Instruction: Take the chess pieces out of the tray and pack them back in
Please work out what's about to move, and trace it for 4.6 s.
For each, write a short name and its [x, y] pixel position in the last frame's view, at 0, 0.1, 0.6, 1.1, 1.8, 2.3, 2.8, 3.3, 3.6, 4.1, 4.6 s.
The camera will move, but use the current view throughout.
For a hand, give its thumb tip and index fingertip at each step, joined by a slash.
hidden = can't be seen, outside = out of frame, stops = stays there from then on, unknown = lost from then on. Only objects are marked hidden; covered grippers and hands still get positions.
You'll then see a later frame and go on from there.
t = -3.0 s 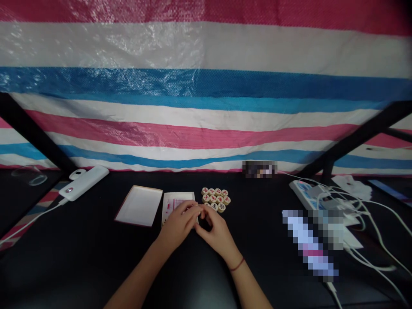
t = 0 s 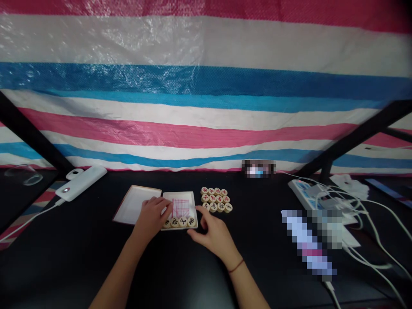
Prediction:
round wooden chess piece: [167, 223] [167, 223] [167, 223] [167, 223] hidden hidden [188, 218] [208, 213] [210, 216] [207, 217] hidden
round wooden chess piece: hidden hidden hidden hidden hidden hidden hidden [185, 210] [182, 206] [187, 212] [197, 222]
left hand: [169, 205]/[171, 207] [169, 207]/[169, 211] [167, 212]/[167, 213] [171, 211]/[169, 216] [171, 212]/[172, 215] [177, 203]/[177, 213] [192, 217]/[193, 218] [189, 215]/[189, 202] [185, 211]/[185, 201] [187, 215]/[191, 204] [195, 225]/[200, 221]
right hand: [192, 229]/[195, 210] [186, 236]/[189, 213] [190, 229]/[190, 215] [191, 229]/[191, 215] [191, 229]/[191, 215] [187, 234]/[189, 213] [191, 227]/[187, 218] [208, 218]/[206, 210] [211, 219]/[208, 212] [206, 218]/[206, 216] [199, 222]/[198, 221]

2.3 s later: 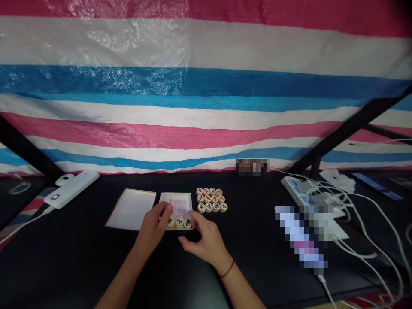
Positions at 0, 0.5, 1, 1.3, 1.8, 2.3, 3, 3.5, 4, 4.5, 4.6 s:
round wooden chess piece: hidden [182, 219] [202, 214] [205, 217] [202, 218] hidden hidden hidden hidden hidden hidden
round wooden chess piece: hidden hidden [180, 212] [177, 208] [182, 213] [192, 223] [203, 217] stops
left hand: [172, 205]/[172, 215] [187, 219]/[188, 219] [184, 216]/[184, 204] [180, 213]/[180, 202] [182, 217]/[185, 206] [190, 227]/[196, 223] [183, 221]/[184, 213] [182, 227]/[183, 213] [183, 225]/[183, 216] [180, 227]/[181, 212] [178, 228]/[177, 212]
right hand: [182, 236]/[184, 215] [186, 229]/[182, 220] [202, 218]/[201, 211] [206, 219]/[203, 213] [202, 219]/[201, 217] [194, 223]/[194, 222] [204, 215]/[207, 216] [204, 219]/[203, 215] [204, 216]/[206, 218] [187, 231]/[184, 214] [188, 230]/[186, 213]

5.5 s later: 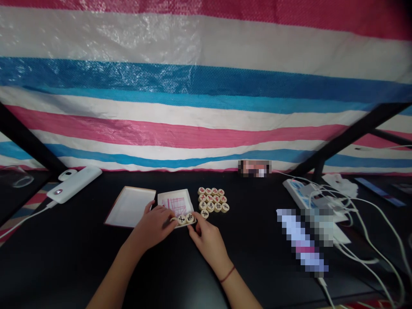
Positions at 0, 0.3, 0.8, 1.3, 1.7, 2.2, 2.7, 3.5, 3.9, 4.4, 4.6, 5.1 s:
stacked pair of wooden chess pieces: [174, 221] [173, 219] [192, 221] [218, 218] [215, 219] [216, 218] [214, 215] stops
round wooden chess piece: [182, 219] [182, 219] [182, 219] [182, 219] [182, 219] [182, 219] [182, 219] [182, 219] [182, 222] [196, 224] [198, 226] [225, 220]
left hand: [175, 220]/[175, 221] [174, 215]/[172, 213] [194, 227]/[191, 220] [184, 227]/[185, 208] [184, 228]/[185, 208] [182, 227]/[185, 209] [182, 226]/[186, 211] [180, 225]/[184, 219] [184, 223]/[189, 221] [195, 227]/[201, 221] [199, 232]/[205, 221] [189, 219]/[195, 211]
right hand: [192, 225]/[190, 214] [191, 227]/[189, 214] [195, 227]/[191, 214] [215, 218]/[211, 211] [214, 220]/[211, 211] [214, 222]/[217, 217] [213, 219]/[216, 219] [193, 231]/[191, 215] [193, 227]/[191, 216] [194, 230]/[193, 219] [197, 230]/[194, 222] [222, 219]/[226, 215]

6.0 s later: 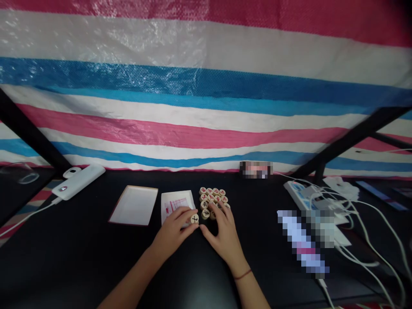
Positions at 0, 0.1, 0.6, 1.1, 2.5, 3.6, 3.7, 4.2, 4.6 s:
round wooden chess piece: [194, 219] [195, 221] [208, 223] [222, 216] stops
round wooden chess piece: [191, 217] [191, 217] [191, 217] [191, 217] [191, 217] [191, 217] [193, 218] [238, 216] [228, 216]
round wooden chess piece: hidden hidden hidden hidden hidden hidden hidden [178, 210] [186, 213]
left hand: [195, 223]/[199, 213] [196, 226]/[199, 214] [202, 234]/[204, 218] [190, 223]/[194, 218] [190, 225]/[191, 211] [192, 219]/[197, 214] [193, 218]/[198, 211] [183, 209]/[186, 206] [189, 217]/[187, 210]
right hand: [204, 224]/[209, 205] [205, 226]/[208, 210] [210, 228]/[209, 218] [222, 221]/[224, 216] [198, 219]/[195, 213] [193, 227]/[192, 214] [194, 225]/[192, 215] [234, 217]/[236, 214] [229, 219]/[230, 217]

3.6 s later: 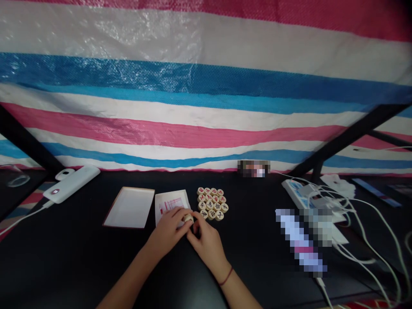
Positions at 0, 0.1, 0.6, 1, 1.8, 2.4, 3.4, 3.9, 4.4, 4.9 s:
white square tray: [173, 209] [173, 209] [173, 209] [173, 209] [173, 209] [174, 209] [171, 211] [171, 211] [173, 205] [175, 199]
folded red-lined chessboard sheet: [172, 205] [172, 205] [172, 205] [172, 205] [172, 205] [173, 207] [185, 216] [197, 239] [217, 244] [219, 241]
round wooden chess piece: [188, 219] [190, 219] [236, 217] [226, 217] hidden hidden hidden hidden hidden hidden
round wooden chess piece: hidden hidden [175, 211] [183, 214] [229, 212] [226, 214] stops
left hand: [189, 221]/[194, 215] [191, 220]/[195, 212] [180, 211]/[183, 208] [186, 218]/[184, 212] [191, 228]/[197, 219] [186, 227]/[188, 226] [180, 212]/[184, 213] [191, 230]/[197, 228] [181, 220]/[182, 223] [180, 215]/[183, 208]
right hand: [191, 228]/[189, 215] [191, 227]/[189, 216] [232, 217]/[234, 214] [227, 220]/[228, 218] [225, 218]/[228, 211] [227, 220]/[229, 214] [194, 234]/[197, 214] [205, 234]/[203, 234] [224, 236]/[226, 233] [192, 241]/[189, 246]

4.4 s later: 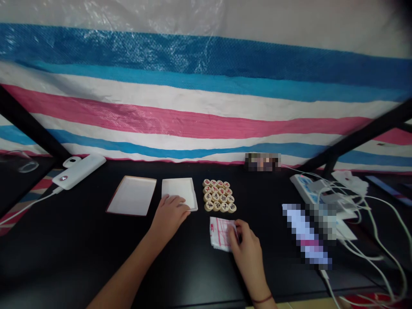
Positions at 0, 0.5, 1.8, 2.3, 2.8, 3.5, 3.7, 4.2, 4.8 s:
left hand: [188, 210]/[188, 213] [187, 205]/[190, 198] [185, 214]/[173, 224] [186, 213]/[173, 224] [186, 213]/[174, 224] [186, 213]/[174, 224] [186, 213]/[174, 224] [187, 215]/[176, 226] [180, 209]/[183, 205]
right hand: [230, 227]/[231, 224] [199, 230]/[195, 235] [159, 249]/[164, 247] [158, 249]/[163, 247] [159, 247]/[164, 247] [159, 246]/[164, 247] [160, 246]/[164, 247] [163, 250]/[168, 253] [219, 247]/[214, 242]

